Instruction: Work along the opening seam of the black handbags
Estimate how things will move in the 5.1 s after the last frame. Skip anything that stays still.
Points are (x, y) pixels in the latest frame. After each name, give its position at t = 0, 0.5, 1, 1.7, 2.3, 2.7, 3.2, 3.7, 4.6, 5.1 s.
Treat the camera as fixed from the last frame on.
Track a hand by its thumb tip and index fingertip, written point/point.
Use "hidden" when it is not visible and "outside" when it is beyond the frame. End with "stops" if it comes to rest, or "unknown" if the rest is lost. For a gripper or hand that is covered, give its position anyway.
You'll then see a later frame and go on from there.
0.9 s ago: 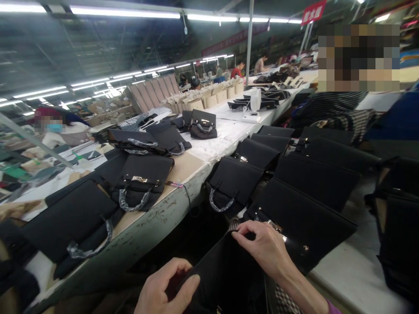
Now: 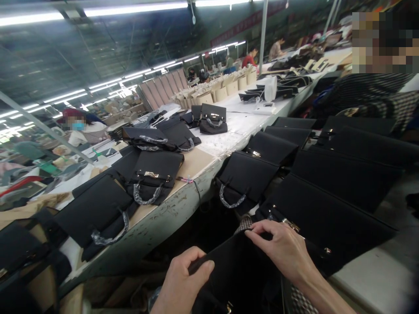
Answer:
black handbag with gold zipper: (241, 279) (241, 284) (241, 280) (243, 282) (244, 273) (243, 272) (243, 272) (242, 277) (244, 273) (244, 269)
left hand: (212, 261)/(208, 274) (215, 265)/(209, 277) (208, 261)/(214, 281) (210, 265)/(214, 265) (207, 265)/(212, 257) (205, 262)/(211, 258) (206, 259)/(212, 257) (213, 261)/(211, 246) (222, 254)/(214, 258) (236, 242)/(227, 251)
right hand: (249, 230)/(253, 238) (248, 232)/(252, 240) (249, 230)/(253, 239) (251, 230)/(255, 238) (251, 229)/(255, 236) (250, 227)/(254, 235) (251, 228)/(254, 236) (253, 230)/(255, 237) (256, 229)/(258, 237) (258, 229)/(260, 237)

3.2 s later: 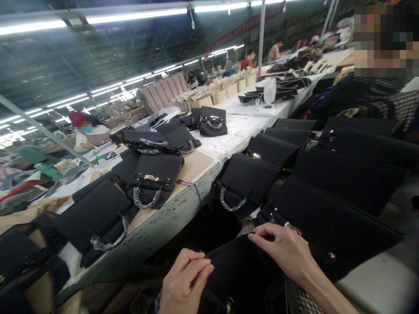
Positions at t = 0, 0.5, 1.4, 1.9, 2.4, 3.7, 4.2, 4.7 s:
black handbag with gold zipper: (245, 279) (244, 284) (246, 281) (245, 276) (248, 271) (246, 276) (252, 241) (248, 276)
left hand: (206, 265)/(212, 263) (214, 268)/(211, 251) (222, 260)/(215, 265) (237, 247)/(228, 257) (240, 248)/(229, 256) (252, 233)/(245, 240) (243, 254)/(239, 251) (219, 263)/(216, 275)

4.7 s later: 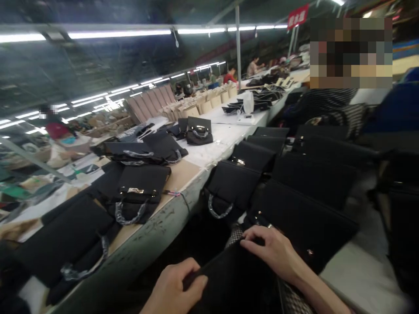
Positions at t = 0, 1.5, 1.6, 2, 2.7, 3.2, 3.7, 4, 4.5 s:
black handbag with gold zipper: (234, 284) (240, 283) (241, 283) (247, 281) (250, 278) (258, 279) (257, 280) (262, 279) (266, 281)
right hand: (246, 240)/(250, 246) (250, 243)/(257, 251) (250, 244)/(256, 252) (256, 247)/(260, 252) (258, 249)/(259, 251) (262, 261)/(265, 262) (260, 256)/(263, 257) (266, 256)/(270, 258) (266, 251)/(271, 255)

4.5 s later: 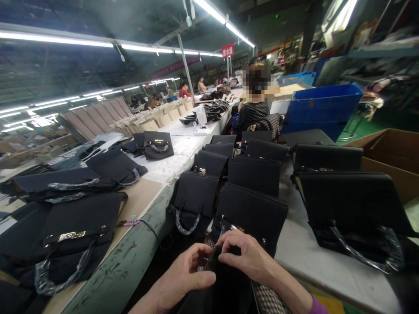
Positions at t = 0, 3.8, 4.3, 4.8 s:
black handbag with gold zipper: (221, 291) outside outside (205, 311)
left hand: (216, 279)/(217, 254) (182, 292)/(198, 267) (213, 302)/(218, 285) (207, 263)/(201, 260)

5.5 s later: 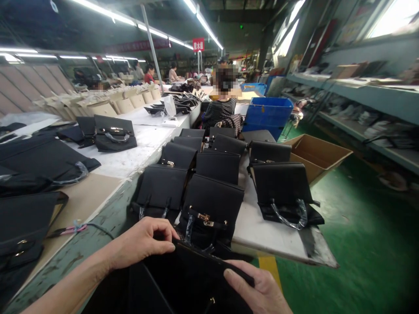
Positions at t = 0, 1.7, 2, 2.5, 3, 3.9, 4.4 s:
black handbag with gold zipper: (177, 283) (171, 276) (171, 278) (173, 286) stops
left hand: (174, 245)/(167, 249) (181, 242)/(176, 246) (180, 244)/(176, 248) (181, 247)/(178, 253) stops

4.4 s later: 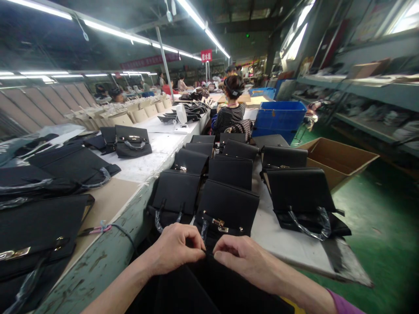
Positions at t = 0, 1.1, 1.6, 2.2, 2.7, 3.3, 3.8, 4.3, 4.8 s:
black handbag with gold zipper: (200, 291) (205, 290) (210, 296) (194, 286) (174, 282) (179, 285) stops
left hand: (203, 253)/(198, 257) (202, 250)/(198, 254) (202, 249)/(197, 254) (203, 252)/(201, 254) (184, 254)/(180, 256) (187, 252)/(182, 259) (188, 251)/(183, 257) (187, 252)/(183, 255) (188, 247)/(183, 255)
right hand: (218, 254)/(217, 261) (235, 236)/(228, 239) (255, 282)/(247, 281) (225, 273)/(224, 256) (204, 251)/(203, 256) (206, 254)/(197, 249) (206, 254)/(197, 247) (204, 254)/(191, 250) (203, 251)/(200, 248)

